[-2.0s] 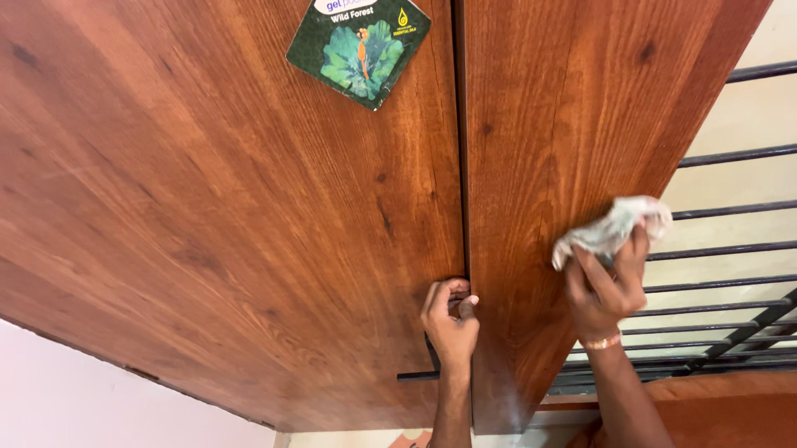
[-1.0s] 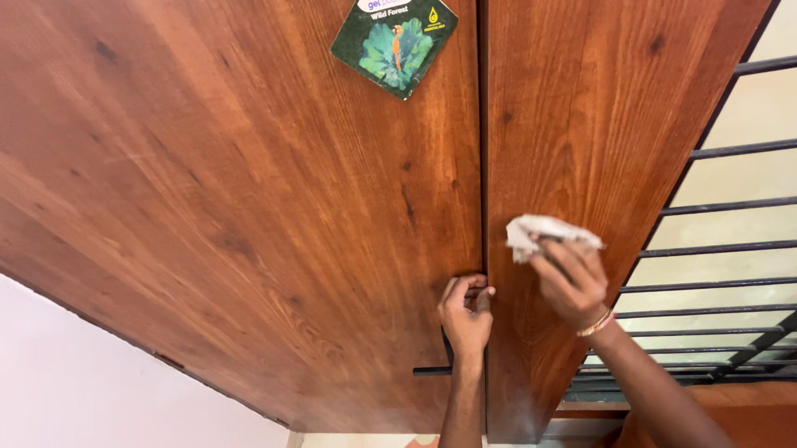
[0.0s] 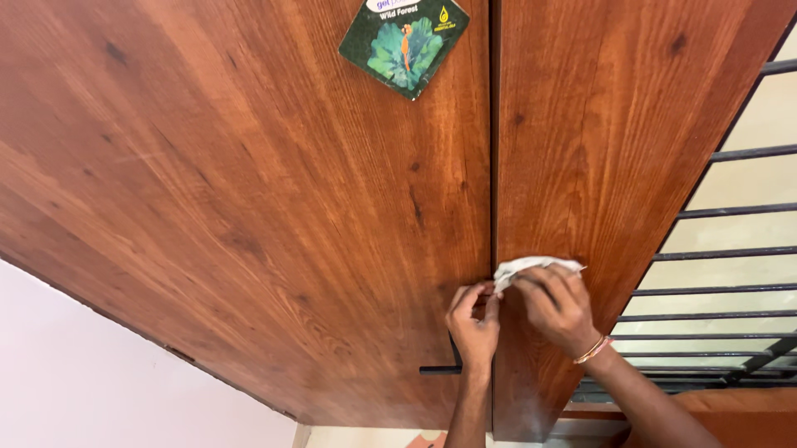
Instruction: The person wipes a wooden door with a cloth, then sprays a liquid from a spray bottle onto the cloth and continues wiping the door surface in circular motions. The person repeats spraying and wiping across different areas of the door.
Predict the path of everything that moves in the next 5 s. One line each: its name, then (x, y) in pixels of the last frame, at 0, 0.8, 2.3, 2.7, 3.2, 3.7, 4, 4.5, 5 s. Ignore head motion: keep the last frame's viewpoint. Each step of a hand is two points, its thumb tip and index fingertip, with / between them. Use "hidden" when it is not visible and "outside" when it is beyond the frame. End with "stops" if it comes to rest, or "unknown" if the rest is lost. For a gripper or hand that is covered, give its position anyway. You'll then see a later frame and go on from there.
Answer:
white cleaning cloth: (534, 270) (575, 263) (519, 304) (584, 317) (586, 250) (532, 262) (519, 272) (562, 289) (536, 184)
left hand: (493, 295)/(489, 282) (491, 295)/(486, 286) (483, 295)/(484, 290) (485, 298)/(484, 292) (485, 300)/(484, 293) (484, 303)/(483, 295) (481, 306)/(483, 293) stops
right hand: (529, 283)/(521, 278) (567, 269)/(553, 266) (525, 317)/(513, 307) (582, 317)/(587, 308) (588, 264)/(587, 252) (539, 278)/(528, 267) (519, 283)/(506, 276) (561, 293)/(561, 286) (544, 207)/(522, 195)

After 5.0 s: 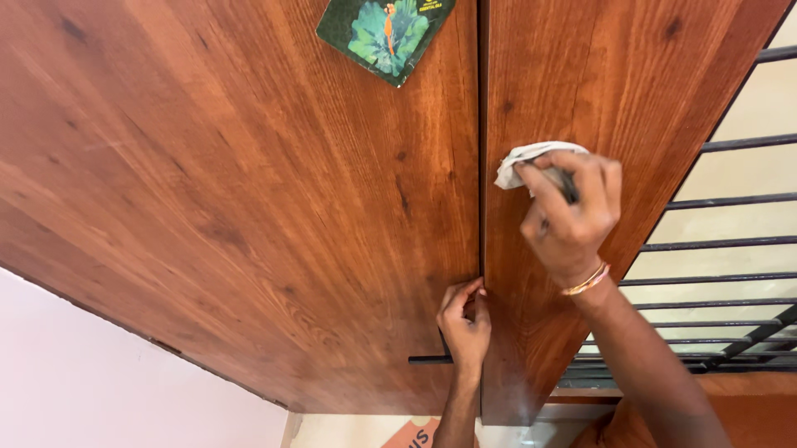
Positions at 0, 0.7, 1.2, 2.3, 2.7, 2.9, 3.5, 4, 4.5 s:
white cleaning cloth: (539, 164) (524, 234) (532, 255) (623, 255) (525, 282) (530, 223) (507, 296) (605, 279) (504, 295)
left hand: (478, 294)/(480, 278) (506, 304)/(510, 282) (527, 271)/(534, 253) (621, 279)/(628, 263) (520, 291)/(526, 281) (507, 240)/(517, 221) (501, 305)/(504, 300) (596, 299)/(599, 285) (500, 309)/(504, 299)
right hand: (547, 188)/(525, 176) (541, 257)/(524, 242) (561, 263)/(557, 252) (639, 269)/(639, 263) (547, 295)/(540, 285) (547, 235)/(545, 226) (528, 307)/(521, 299) (610, 296)/(612, 284) (518, 312)/(513, 298)

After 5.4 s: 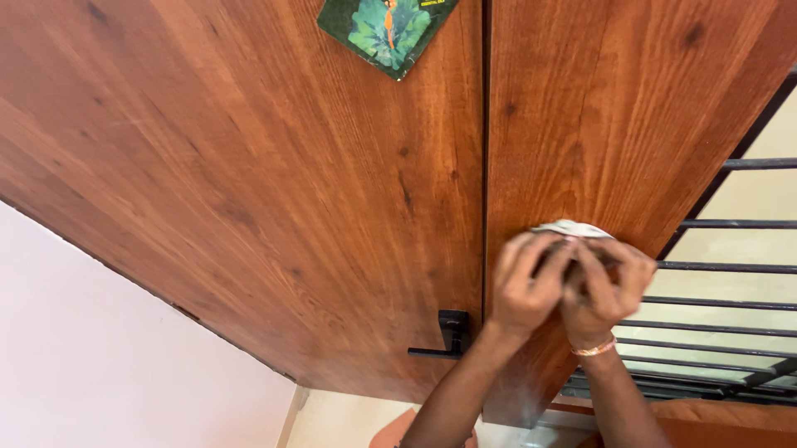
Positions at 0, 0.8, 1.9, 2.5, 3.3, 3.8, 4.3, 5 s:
white cleaning cloth: (572, 234) (596, 244) (661, 195) (551, 233) (590, 263) (604, 274) (612, 282) (612, 280)
left hand: (563, 253)/(564, 244) (583, 257)/(588, 248) (649, 225)/(651, 207) (540, 245)/(544, 234) (569, 279)/(578, 268) (573, 296)/(586, 276) (568, 322)/(589, 292) (562, 325)/(590, 292)
right hand: (579, 256)/(578, 247) (606, 256)/(601, 252) (650, 216)/(663, 208) (566, 246)/(561, 237) (591, 281)/(593, 267) (585, 286)/(592, 268) (588, 306)/(600, 284) (600, 302)/(601, 286)

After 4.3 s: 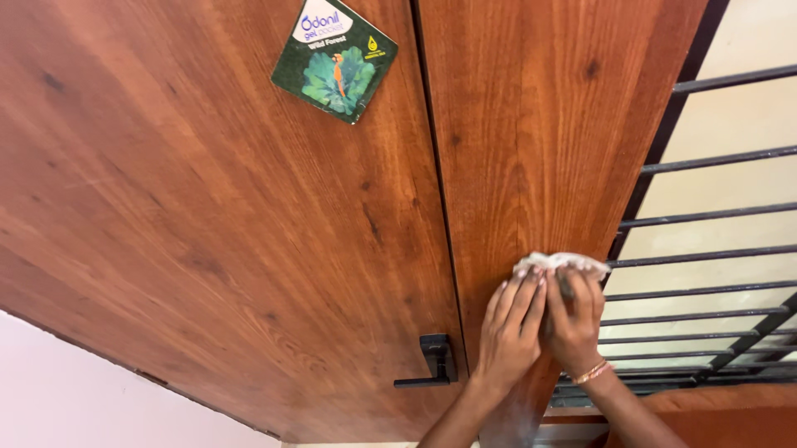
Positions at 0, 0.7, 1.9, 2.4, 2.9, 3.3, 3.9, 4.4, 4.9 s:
white cleaning cloth: (560, 265) (561, 264) (490, 267) (465, 232) (463, 224) (459, 233) (470, 214) (469, 270) (529, 206)
left hand: (530, 310)/(542, 278) (527, 314)/(544, 279) (479, 314)/(486, 278) (454, 276)/(458, 245) (457, 272)/(456, 237) (456, 275)/(452, 247) (465, 262)/(465, 230) (475, 315)/(466, 281) (509, 267)/(520, 226)
right hand: (545, 292)/(550, 269) (555, 286)/(552, 271) (500, 280)/(493, 270) (469, 255)/(465, 238) (472, 240)/(465, 229) (465, 251)/(458, 240) (483, 232)/(476, 221) (472, 286)/(468, 275) (526, 227)/(529, 213)

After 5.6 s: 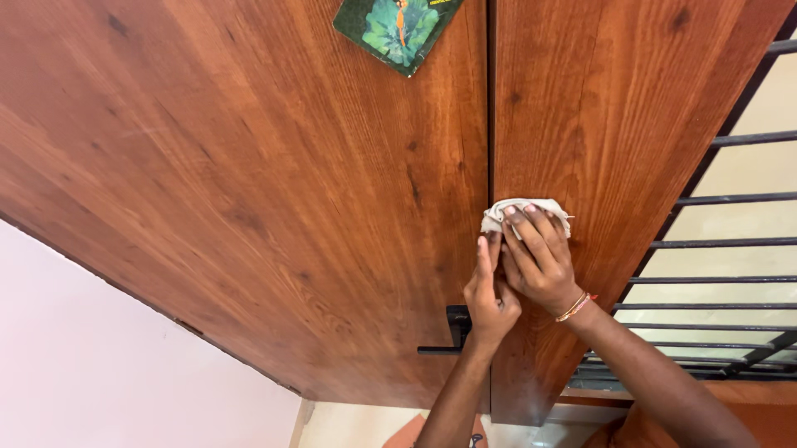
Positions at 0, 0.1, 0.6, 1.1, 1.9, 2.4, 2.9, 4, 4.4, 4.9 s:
white cleaning cloth: (527, 215) (529, 216) (638, 215) (527, 209) (525, 242) (589, 179) (536, 219) (526, 280) (519, 188) (501, 230)
left hand: (501, 271)/(480, 234) (500, 269)/(476, 233) (506, 276)/(473, 235) (500, 272)/(460, 231) (499, 270)/(484, 236) (497, 266)/(481, 232) (541, 254)/(549, 218) (542, 296)/(559, 281) (551, 214)/(564, 195) (523, 249)/(540, 238)
right hand: (508, 238)/(502, 219) (517, 234)/(504, 221) (623, 239)/(620, 210) (509, 230)/(509, 226) (512, 259)/(509, 255) (580, 201)/(569, 192) (572, 240)/(568, 211) (605, 241)/(603, 216) (592, 238)/(598, 216) (595, 239)/(595, 217)

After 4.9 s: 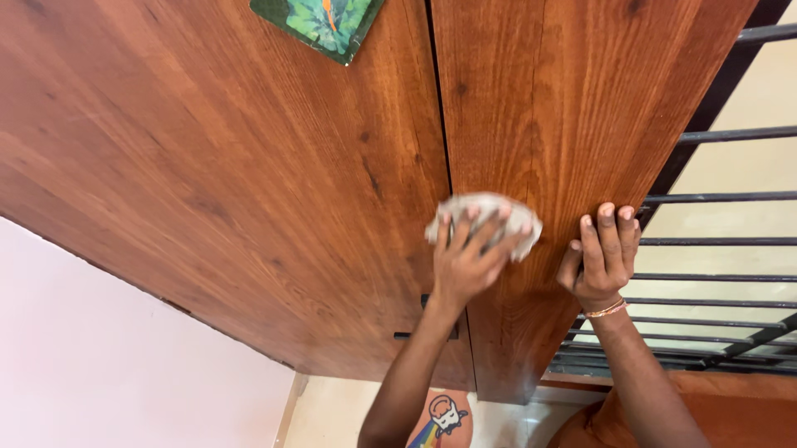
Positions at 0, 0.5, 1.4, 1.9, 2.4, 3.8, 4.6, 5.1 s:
white cleaning cloth: (486, 221) (492, 270) (482, 200) (479, 249) (493, 280) (499, 255) (495, 231) (511, 258)
left hand: (507, 244)/(523, 233) (514, 283)/(526, 267) (510, 223)/(516, 199) (492, 263)/(510, 248) (503, 290)/(523, 279) (519, 274)/(537, 257) (509, 254)/(534, 234) (517, 277)/(540, 264)
right hand: (583, 239)/(585, 216) (585, 236)/(578, 214) (582, 237)/(576, 213) (583, 238)/(579, 214) (581, 239)/(574, 219) (587, 254)/(590, 224) (582, 255)/(587, 228) (573, 255)/(579, 233)

